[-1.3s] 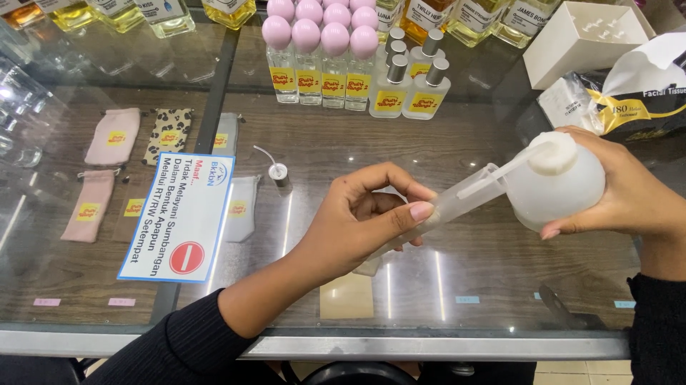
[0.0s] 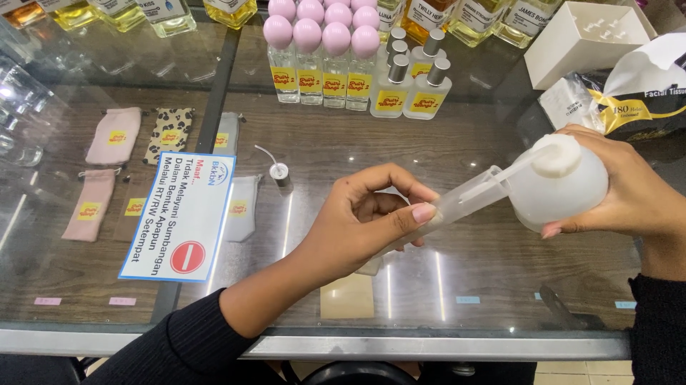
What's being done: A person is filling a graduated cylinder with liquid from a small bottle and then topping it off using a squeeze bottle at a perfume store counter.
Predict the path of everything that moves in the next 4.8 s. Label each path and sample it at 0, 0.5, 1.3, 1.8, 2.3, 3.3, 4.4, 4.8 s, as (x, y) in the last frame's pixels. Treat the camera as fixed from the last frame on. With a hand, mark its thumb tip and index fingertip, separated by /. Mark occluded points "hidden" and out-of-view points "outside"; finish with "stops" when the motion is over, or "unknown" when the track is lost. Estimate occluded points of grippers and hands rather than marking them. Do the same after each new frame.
left hand: (429, 211)/(428, 208) (429, 211)/(428, 209) (427, 212)/(428, 208) (428, 212)/(428, 207) (428, 211)/(429, 209) (428, 212)/(427, 209) (430, 220)/(427, 205) (437, 231)/(430, 205)
right hand: (547, 240)/(540, 165) (544, 237)/(539, 166) (546, 237)/(535, 155) (546, 239)/(537, 159) (546, 239)/(538, 163) (544, 239)/(536, 162) (542, 237)/(534, 154) (544, 232)/(536, 151)

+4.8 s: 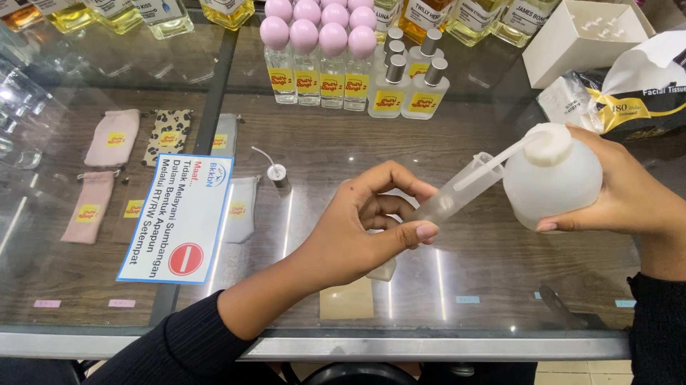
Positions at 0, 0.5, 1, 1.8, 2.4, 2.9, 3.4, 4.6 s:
translucent plastic graduated cylinder: (439, 207) (439, 213) (438, 213) (437, 213) (437, 214) (437, 214) (438, 214) (422, 185)
left hand: (435, 231)/(428, 205) (434, 234)/(423, 210) (432, 234)/(424, 210) (433, 233)/(425, 210) (434, 231)/(428, 211) (432, 232)/(426, 211) (434, 234)/(427, 211) (419, 206)/(411, 181)
right hand: (543, 231)/(534, 150) (542, 235)/(534, 154) (541, 237)/(536, 156) (543, 237)/(532, 146) (543, 236)/(536, 149) (543, 238)/(531, 150) (541, 236)/(534, 153) (550, 219)/(547, 151)

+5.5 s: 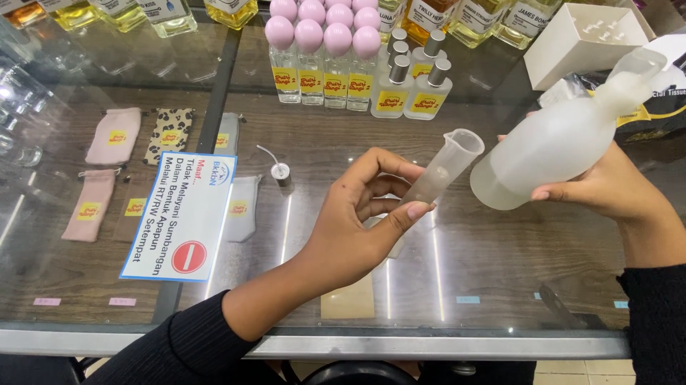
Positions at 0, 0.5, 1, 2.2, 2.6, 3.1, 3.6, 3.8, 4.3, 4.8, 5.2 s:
translucent plastic graduated cylinder: (431, 185) (433, 189) (447, 218) (473, 198) (477, 181) (460, 192) (459, 202) (451, 210) (456, 205) (464, 199) (455, 202)
uncapped frosted perfume bottle with yellow label: (361, 193) (361, 193) (361, 193) (361, 193) (367, 198) (379, 205) stops
left hand: (426, 206)/(418, 181) (429, 211)/(430, 173) (444, 233)/(454, 205) (391, 216)/(382, 152) (386, 215)/(364, 197) (397, 225)/(375, 206) (393, 229)/(373, 207) (391, 230)/(372, 208) (398, 229)/(368, 212) (400, 217)/(393, 203) (393, 224)/(398, 206)
right hand: (531, 198)/(524, 121) (650, 164)/(613, 71) (663, 238)/(642, 192) (467, 217)/(480, 186) (475, 195)/(470, 164) (460, 182)/(445, 178) (447, 214)/(458, 186) (437, 220)/(443, 195) (446, 214)/(455, 191) (455, 207)/(462, 181) (448, 213)/(456, 189)

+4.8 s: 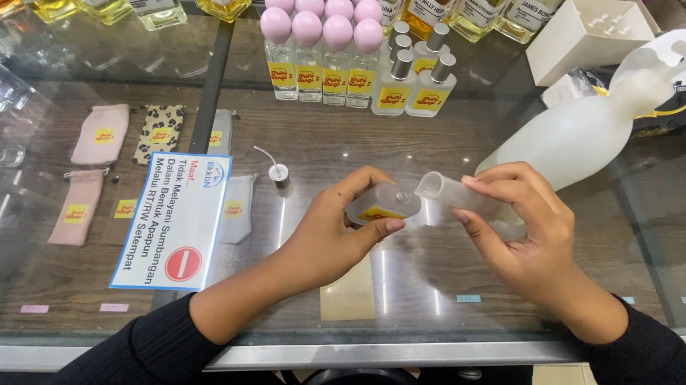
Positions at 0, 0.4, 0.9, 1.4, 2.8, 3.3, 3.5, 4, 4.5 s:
left hand: (404, 221)/(396, 206) (396, 228)/(401, 209) (400, 234)/(397, 215) stops
right hand: (460, 210)/(468, 183) (453, 215)/(461, 191) (450, 221)/(457, 194) stops

